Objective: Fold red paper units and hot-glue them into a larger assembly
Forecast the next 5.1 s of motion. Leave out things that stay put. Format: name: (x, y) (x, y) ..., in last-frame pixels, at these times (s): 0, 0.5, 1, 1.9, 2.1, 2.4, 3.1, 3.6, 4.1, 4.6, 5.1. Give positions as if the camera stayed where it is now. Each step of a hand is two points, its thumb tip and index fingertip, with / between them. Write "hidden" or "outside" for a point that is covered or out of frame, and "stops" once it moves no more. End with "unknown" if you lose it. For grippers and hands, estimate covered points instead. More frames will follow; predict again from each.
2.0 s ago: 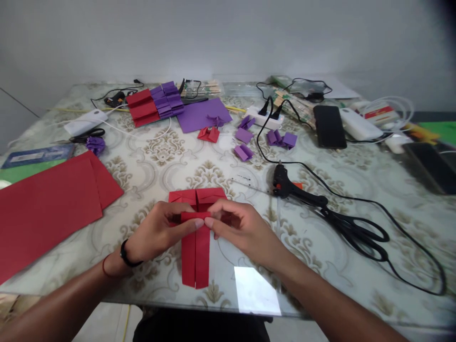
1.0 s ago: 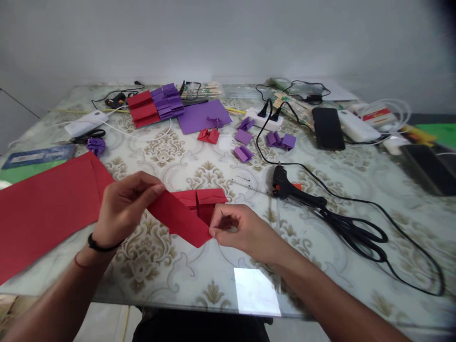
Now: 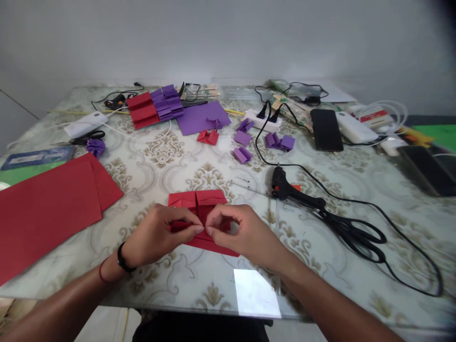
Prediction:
red folded paper piece: (207, 243) (193, 225) (205, 231) (217, 213) (209, 223) (196, 207) (197, 239) (202, 238) (199, 220) (202, 221) (199, 242)
left hand: (199, 226)/(202, 231) (182, 210)/(180, 214) (196, 219)/(197, 225) (165, 184)/(169, 183) (197, 213)/(194, 210) (185, 200)/(183, 204) (194, 247)/(201, 244) (202, 230)/(209, 223) (200, 220)/(198, 198) (197, 216)/(197, 211) (201, 222)/(204, 221)
right hand: (206, 231)/(208, 233) (226, 223)/(229, 225) (213, 223)/(215, 227) (226, 204)/(230, 209) (215, 212)/(219, 218) (218, 208)/(217, 204) (211, 223)/(205, 211) (212, 212)/(217, 195) (207, 216)/(209, 202) (210, 213)/(206, 209) (204, 219)/(203, 225)

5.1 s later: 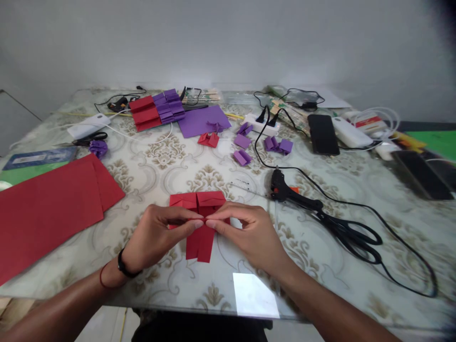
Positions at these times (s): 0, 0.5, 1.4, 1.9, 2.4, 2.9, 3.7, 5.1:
red folded paper piece: (200, 241) (201, 244) (208, 230) (203, 230) (205, 238) (203, 241) (197, 227) (199, 214)
left hand: (202, 222)/(205, 221) (201, 225)/(203, 222) (204, 220)/(208, 217) (199, 214)/(196, 208) (200, 225)/(203, 220) (203, 222)/(205, 227) (201, 219)/(197, 224) (193, 209)/(193, 205)
right hand: (206, 219)/(205, 225) (205, 220)/(207, 228) (223, 210)/(210, 209) (209, 215)/(209, 207) (210, 217)/(207, 211) (205, 219)/(204, 224) (203, 221)/(205, 226) (223, 217)/(210, 217)

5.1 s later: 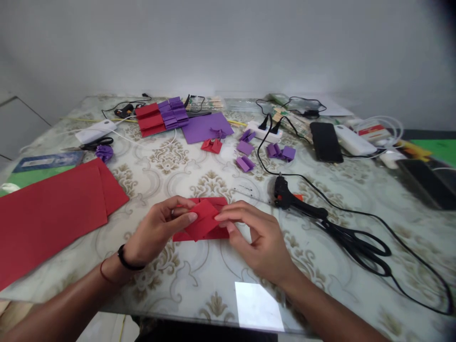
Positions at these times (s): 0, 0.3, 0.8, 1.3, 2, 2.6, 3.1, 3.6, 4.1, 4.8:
red folded paper piece: (203, 219) (205, 228) (203, 251) (204, 272) (206, 221) (215, 210) (214, 206) (213, 207) (223, 213) (216, 227)
left hand: (198, 215)/(197, 211) (204, 221)/(202, 221) (205, 245)/(206, 245) (204, 264)/(208, 263) (201, 219)/(201, 207) (196, 215)/(200, 199) (200, 225)/(211, 213) (201, 220)/(210, 208) (180, 197)/(179, 199) (189, 220)/(206, 204)
right hand: (228, 223)/(215, 223) (213, 222)/(214, 224) (211, 252)/(224, 257) (214, 280)/(233, 281) (215, 219)/(225, 226) (226, 207)/(223, 196) (221, 204)/(216, 195) (222, 206)/(219, 201) (230, 201)/(229, 200) (223, 212)/(218, 207)

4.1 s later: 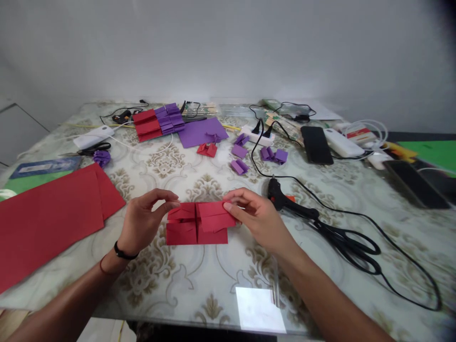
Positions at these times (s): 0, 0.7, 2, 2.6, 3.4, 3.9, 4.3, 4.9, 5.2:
red folded paper piece: (217, 216) (210, 229) (201, 222) (200, 225) (196, 227) (200, 232) (197, 231) (198, 226) (203, 231)
left hand: (175, 200)/(175, 202) (184, 223)/(200, 206) (187, 231)/(184, 228) (196, 246)/(195, 227) (199, 238)/(189, 241) (198, 235)/(184, 243) (198, 232)/(187, 224) (199, 230)/(196, 218) (187, 234)/(189, 233)
right hand: (224, 204)/(223, 202) (216, 214)/(212, 209) (216, 229)/(214, 227) (215, 228)/(216, 218) (213, 231)/(210, 231) (212, 233)/(215, 242) (207, 232)/(210, 245) (206, 230)/(207, 238) (216, 229)/(209, 230)

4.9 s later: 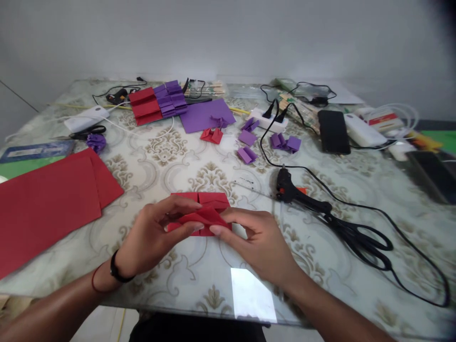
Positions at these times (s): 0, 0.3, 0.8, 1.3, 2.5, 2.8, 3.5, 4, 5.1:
red folded paper piece: (201, 219) (208, 226) (210, 240) (209, 242) (209, 238) (210, 235) (217, 236) (211, 246) (213, 236)
left hand: (202, 224)/(199, 211) (190, 228)/(192, 228) (192, 237)/(209, 238) (192, 244)/(212, 244) (191, 237)/(204, 238) (189, 239)/(196, 236) (198, 256)/(194, 215) (192, 247)/(193, 236) (186, 223)/(184, 225)
right hand: (210, 224)/(211, 232) (222, 223)/(215, 226) (224, 229)/(208, 232) (214, 256)/(201, 226) (222, 247)/(214, 245) (224, 245)/(217, 247) (234, 237)/(228, 250) (234, 246)/(224, 251) (239, 245)/(221, 244)

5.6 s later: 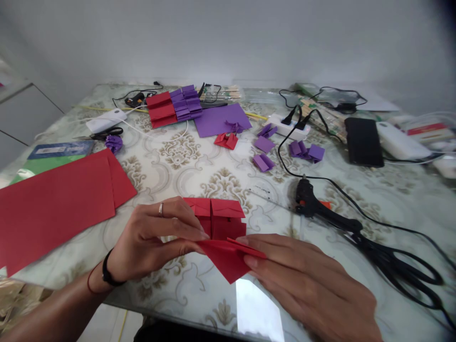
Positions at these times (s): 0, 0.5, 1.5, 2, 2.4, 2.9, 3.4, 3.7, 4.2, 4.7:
red folded paper piece: (228, 258) (227, 262) (221, 264) (214, 248) (212, 241) (218, 223) (216, 237) (214, 241) (214, 236) (220, 231)
left hand: (206, 250)/(211, 243) (217, 261)/(216, 251) (219, 263)/(229, 257) (220, 256)/(230, 244) (212, 243)/(216, 248) (211, 250)/(212, 203) (208, 239)/(215, 233) (214, 244)/(221, 242) (220, 241)/(217, 248) (220, 236)/(216, 248)

